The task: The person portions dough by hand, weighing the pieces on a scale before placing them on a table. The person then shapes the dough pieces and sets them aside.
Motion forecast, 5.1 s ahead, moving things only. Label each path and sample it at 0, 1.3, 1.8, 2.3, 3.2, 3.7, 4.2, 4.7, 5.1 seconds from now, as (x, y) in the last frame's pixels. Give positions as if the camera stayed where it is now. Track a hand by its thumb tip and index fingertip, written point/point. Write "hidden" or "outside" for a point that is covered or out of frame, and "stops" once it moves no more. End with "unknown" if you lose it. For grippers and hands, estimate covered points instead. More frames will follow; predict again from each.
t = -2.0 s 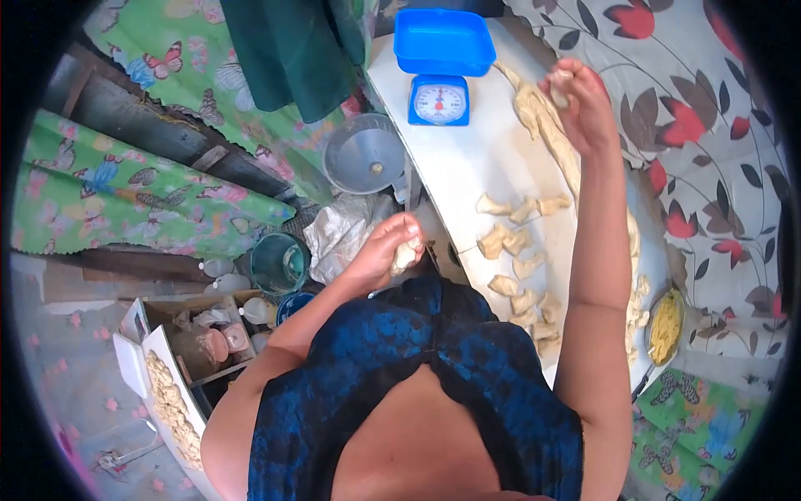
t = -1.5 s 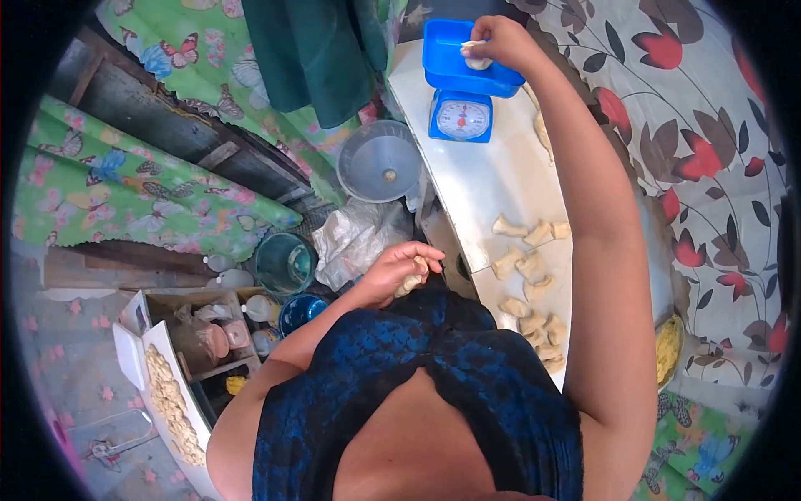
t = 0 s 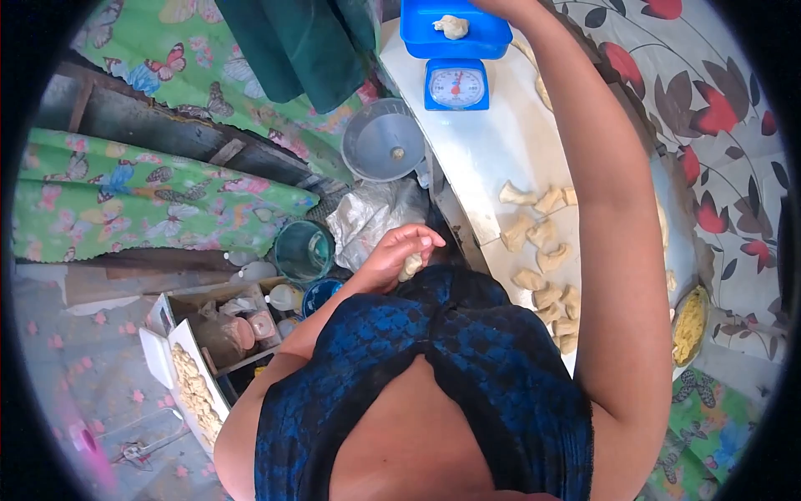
knobbly dough piece: (451, 26) (451, 26) (451, 26) (444, 27) (448, 26) (448, 26) (448, 26) (445, 27) (594, 114)
right hand: outside (459, 4)/outside outside (446, 8)/outside outside outside outside (439, 34)/(430, 18) (586, 66)/(580, 53)

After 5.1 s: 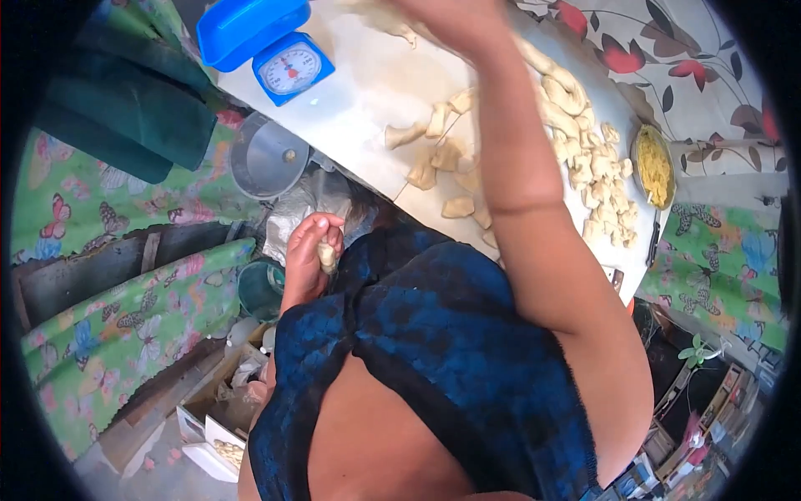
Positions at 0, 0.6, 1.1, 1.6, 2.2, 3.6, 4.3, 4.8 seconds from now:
oval lump of dough: (327, 256) (353, 249) (349, 256) (338, 254) (325, 253) (298, 239) (313, 255) (320, 250)
squarish dough piece: (447, 155) (447, 155) (444, 158) outside (258, 23) stops
tiny scrap of dough: hidden hidden hidden hidden hidden (243, 219) (203, 30) (203, 30)
left hand: (324, 222)/(339, 222) (357, 219)/(371, 213) (348, 223)/(360, 222) (337, 221)/(348, 220) (323, 220)/(334, 218) (244, 211)/(274, 170) (284, 221)/(316, 207) (298, 215)/(326, 203)
right hand: outside (480, 169)/(477, 146) (449, 167)/(453, 146) outside outside (293, 188)/(287, 184) outside outside

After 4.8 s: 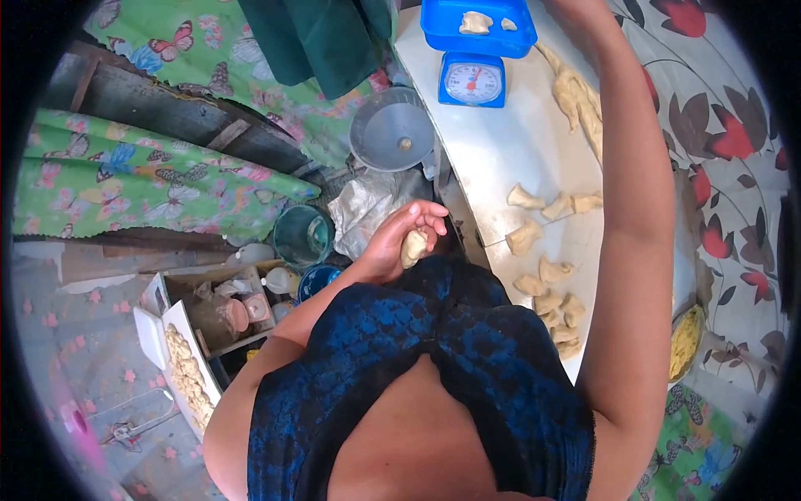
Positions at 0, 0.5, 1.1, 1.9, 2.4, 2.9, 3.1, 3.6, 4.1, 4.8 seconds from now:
oval lump of dough: (413, 247) (407, 247) (408, 244) (407, 246) (405, 244) (405, 240) (404, 239) (423, 210) (470, 266) (482, 295)
squarish dough piece: (476, 23) (476, 23) (476, 23) (476, 23) (476, 23) (473, 24) (467, 19) (458, 155) (510, 233) (562, 270)
tiny scrap of dough: (508, 24) (503, 23) (467, 9) (467, 9) outside hidden hidden hidden hidden hidden
left hand: (415, 206)/(443, 213) (409, 207)/(435, 214) (410, 203)/(436, 213) (408, 207)/(434, 215) (408, 205)/(431, 212) (410, 201)/(431, 210) (407, 202)/(428, 211) (438, 165)/(462, 146) (499, 240)/(516, 225) (522, 278)/(523, 281)
right hand: outside (504, 16)/(508, 2) outside outside (464, 2)/(473, 1) (474, 37)/(477, 12) (467, 23)/(457, 1) (461, 175)/(469, 118) (516, 241)/(519, 222) (573, 284)/(578, 265)

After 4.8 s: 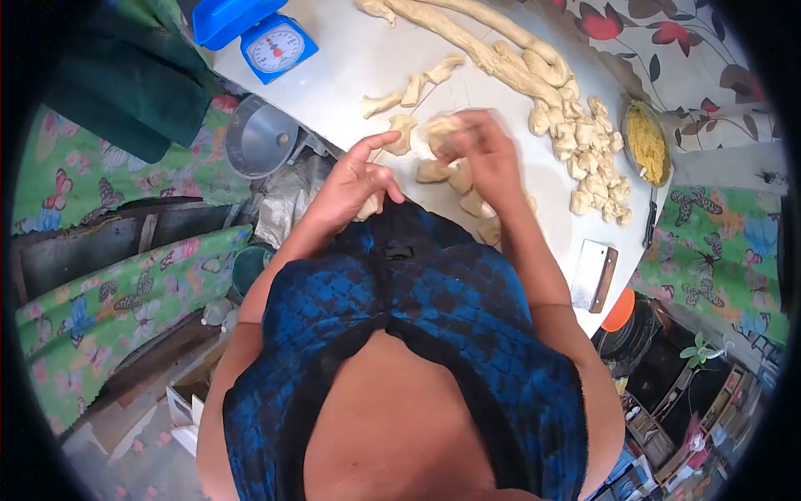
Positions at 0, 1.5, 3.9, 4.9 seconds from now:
oval lump of dough: (368, 205) (311, 209) (294, 213) (304, 222)
thick wedge of dough: (400, 133) outside outside hidden
left hand: (390, 164)/(401, 168) (301, 176)/(315, 177) (280, 181)/(295, 181) (293, 191)/(306, 190)
right hand: (452, 137)/(447, 118) outside outside (454, 71)/(439, 63)

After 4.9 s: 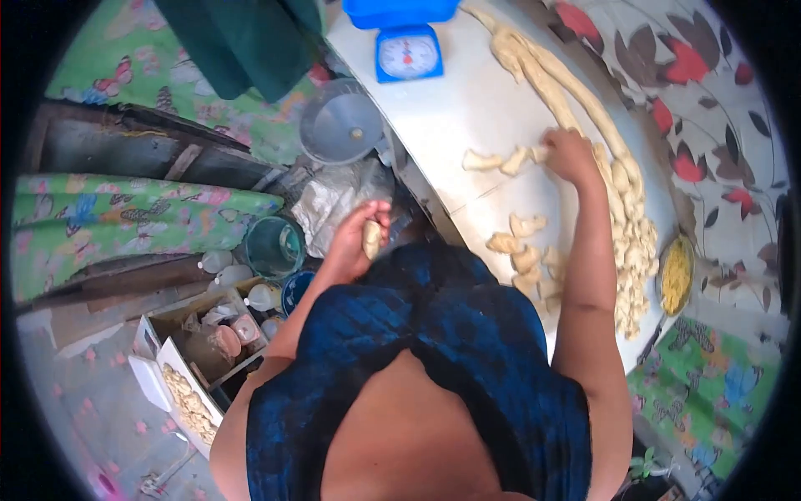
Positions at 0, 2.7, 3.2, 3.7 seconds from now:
oval lump of dough: (372, 238) hidden (396, 229) (387, 237)
chunky dough piece: hidden hidden (557, 266) (552, 248)

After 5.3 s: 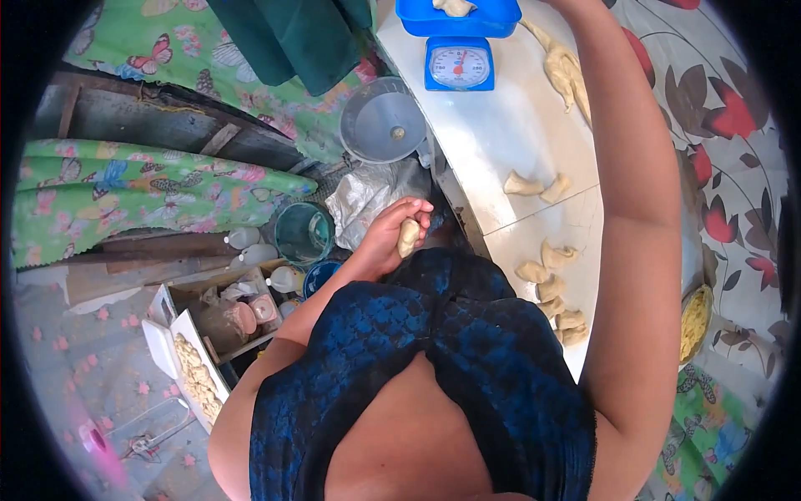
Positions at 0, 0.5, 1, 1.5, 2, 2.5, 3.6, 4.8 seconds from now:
plump dough piece: hidden hidden hidden (581, 331) (603, 261) (555, 208) (453, 4) (447, 6)
small wedge of dough: (569, 320) (569, 320) (569, 320) (569, 320) (584, 252) hidden (572, 229) (572, 229)
left hand: (415, 202)/(427, 210) (411, 204)/(421, 209) (405, 204)/(417, 213) (430, 208)/(442, 217) (425, 211)/(435, 218) (400, 210)/(412, 215) (411, 201)/(421, 208) (411, 200)/(421, 206)
right hand: outside (445, 6)/outside (636, 94)/(636, 73) (576, 334)/(591, 308) (612, 252)/(621, 231) (557, 217)/(566, 194) outside (453, 8)/outside

